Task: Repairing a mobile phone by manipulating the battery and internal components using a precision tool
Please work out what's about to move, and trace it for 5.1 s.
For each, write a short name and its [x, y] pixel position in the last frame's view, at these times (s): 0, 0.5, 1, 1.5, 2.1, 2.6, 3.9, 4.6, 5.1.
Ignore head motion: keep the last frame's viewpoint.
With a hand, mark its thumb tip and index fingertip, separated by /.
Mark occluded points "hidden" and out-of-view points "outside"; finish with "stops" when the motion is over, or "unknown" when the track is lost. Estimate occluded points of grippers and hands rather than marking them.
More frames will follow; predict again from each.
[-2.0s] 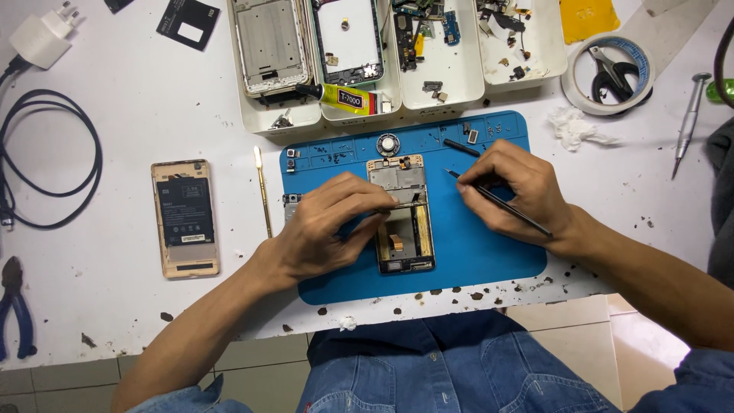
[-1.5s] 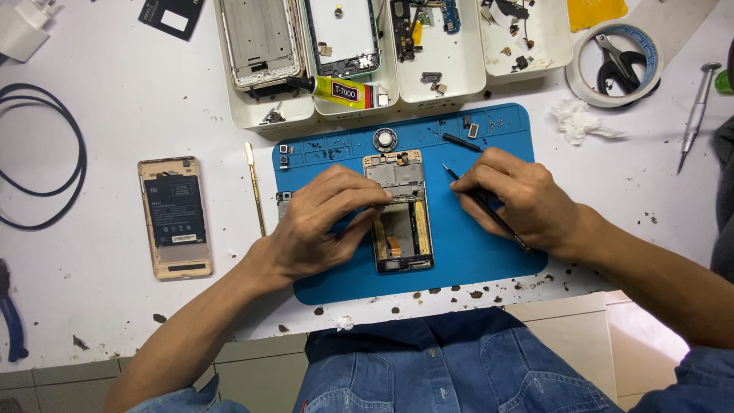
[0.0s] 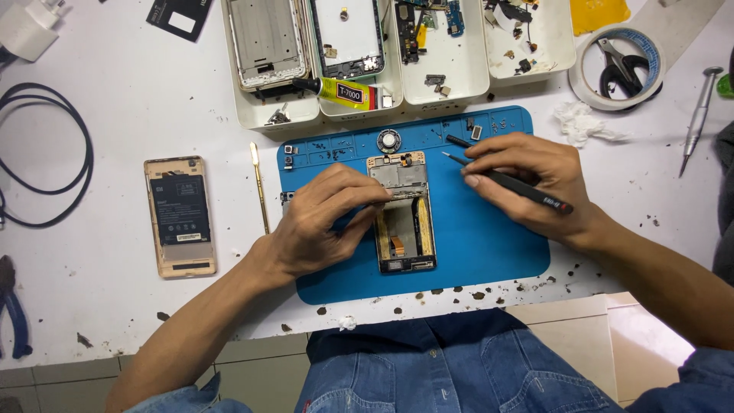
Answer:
black tweezers: [510, 184] [499, 190] [496, 201] [498, 186] [492, 192] [505, 195] [499, 198] [476, 190] [462, 199]
right hand: [469, 177]/[468, 168] [462, 181]/[463, 178] [461, 186]/[462, 186] [462, 171]/[465, 170] [458, 178]/[463, 178] [466, 177]/[473, 178] [466, 179]/[474, 182] [457, 215]/[453, 176] [452, 272]/[444, 186]

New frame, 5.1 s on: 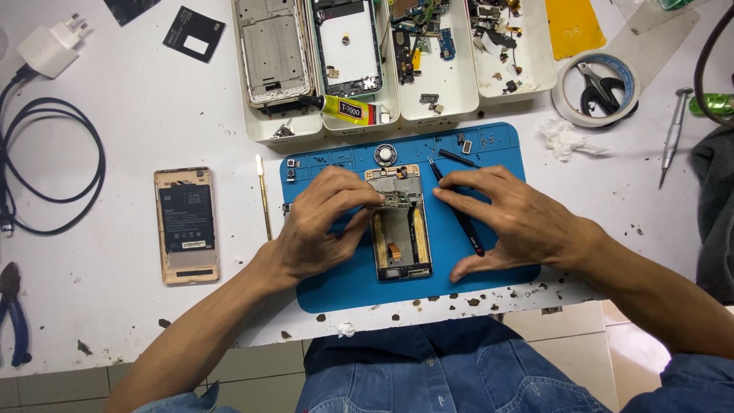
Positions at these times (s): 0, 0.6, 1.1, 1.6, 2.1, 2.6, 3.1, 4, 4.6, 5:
green phone motherboard: [396, 200] [391, 206] [406, 185] [403, 191] [396, 208] [393, 204] [400, 189] stops
left hand: [373, 202]/[383, 202] [377, 208]/[386, 210] [382, 198]/[420, 191] [380, 200]/[386, 162] [391, 211]/[381, 186] [380, 204]/[377, 177] [372, 194]/[380, 170] [369, 190]/[373, 177] stops
right hand: [448, 278]/[439, 195] [454, 243]/[441, 180] [431, 192]/[417, 161] [432, 198]/[423, 168] [420, 213]/[410, 181] [423, 212]/[416, 179] [435, 194]/[430, 164] [433, 199]/[433, 174] [435, 197]/[431, 164] [428, 199]/[418, 173]

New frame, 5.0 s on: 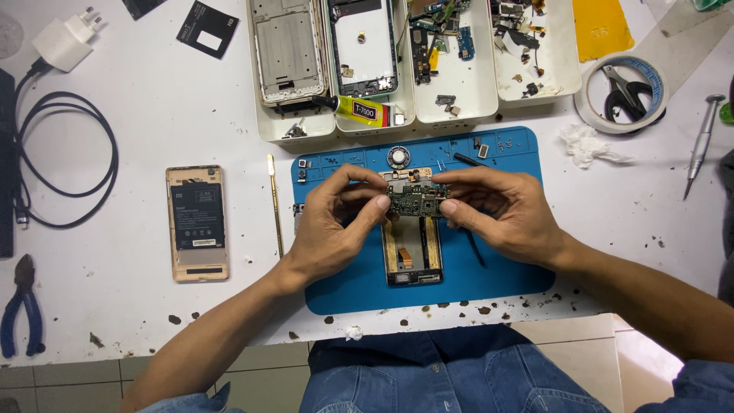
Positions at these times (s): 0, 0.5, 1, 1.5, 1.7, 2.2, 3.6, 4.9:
green phone motherboard: [417, 200] [432, 184] [435, 185] [434, 185] [430, 191] stops
left hand: [384, 197]/[386, 182] outside outside [385, 187]/[394, 172] [403, 193]/[400, 153] [399, 192]/[410, 171] [387, 183]/[403, 165] [385, 181]/[399, 173]
right hand: [444, 206]/[434, 179] [461, 191]/[454, 163] [463, 189]/[456, 163] [461, 187]/[454, 161] [461, 192]/[455, 159] [447, 211]/[449, 166] stops

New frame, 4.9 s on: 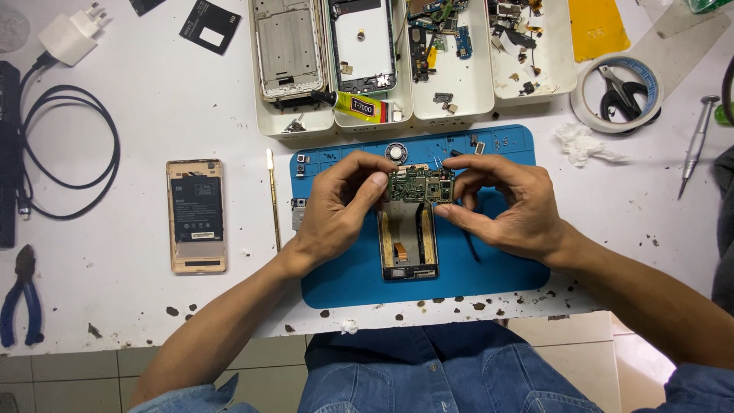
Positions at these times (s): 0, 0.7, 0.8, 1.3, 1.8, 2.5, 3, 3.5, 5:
green phone motherboard: [420, 186] [419, 188] [419, 188] [419, 193] [428, 203] [447, 211] [433, 200] [431, 191] [452, 152]
left hand: [380, 175]/[395, 168] [392, 186]/[396, 173] [388, 185]/[396, 172] [386, 185]/[403, 174] [408, 208]/[423, 176] [409, 208]/[411, 170] [400, 196]/[403, 171] [392, 183]/[409, 167] [364, 160]/[369, 164]
right hand: [444, 204]/[446, 159] [442, 205]/[443, 163] [442, 204]/[443, 162] [436, 205]/[432, 167] [433, 219]/[431, 178] [431, 224]/[434, 189] [445, 206]/[436, 163] [453, 191]/[444, 157] [474, 152]/[463, 129]

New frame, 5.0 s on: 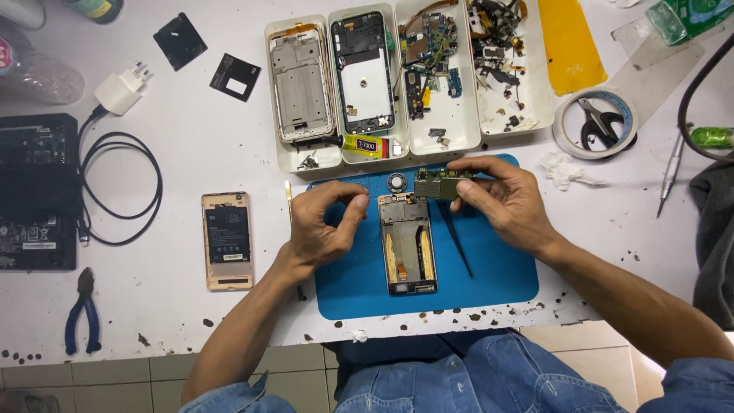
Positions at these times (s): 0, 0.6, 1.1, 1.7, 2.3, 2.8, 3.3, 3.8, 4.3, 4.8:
green phone motherboard: [442, 185] [426, 200] [414, 214] [414, 213] [419, 231] [295, 232] [227, 231] [227, 225] [226, 224] [250, 225]
left hand: [366, 196]/[371, 199] [389, 216]/[391, 194] [396, 221]/[398, 202] [401, 239]/[397, 195] [417, 255]/[408, 221] [299, 247]/[292, 227] [229, 254]/[226, 225] [218, 243]/[233, 221] [218, 242]/[231, 220] [254, 238]/[247, 207]
right hand: [460, 185]/[451, 165] [454, 198]/[442, 178] [442, 218]/[429, 196] [443, 211]/[436, 190] [432, 232]/[428, 210] [452, 223]/[448, 197] [459, 247]/[445, 225] stops

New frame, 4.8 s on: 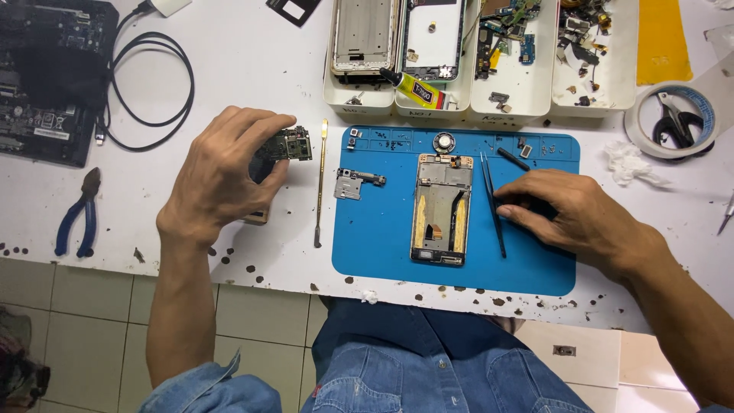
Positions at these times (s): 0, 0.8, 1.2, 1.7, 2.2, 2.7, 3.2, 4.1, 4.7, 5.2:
green phone motherboard: [283, 146] [254, 146] stops
opened phone frame with yellow strips: [442, 210] [442, 210] [442, 210] [442, 210] [442, 210] [442, 210] [442, 210] [442, 210] [443, 207] [470, 209]
left hand: [285, 159]/[288, 118] [249, 156]/[259, 142] [248, 159]/[260, 146] [354, 181]/[355, 161] [416, 201]/[419, 179] [412, 188]/[418, 179] [413, 188]/[417, 183] [397, 187]/[412, 185] [390, 179]/[411, 174] [427, 192]/[425, 174]
right hand: [505, 216]/[495, 196] [506, 215]/[494, 193] [505, 216]/[493, 193] [504, 217]/[493, 193] [503, 216]/[492, 192] [502, 219]/[492, 193] [501, 219]/[492, 193] [452, 264]/[453, 233] [458, 267]/[464, 244] [529, 238]/[517, 220]

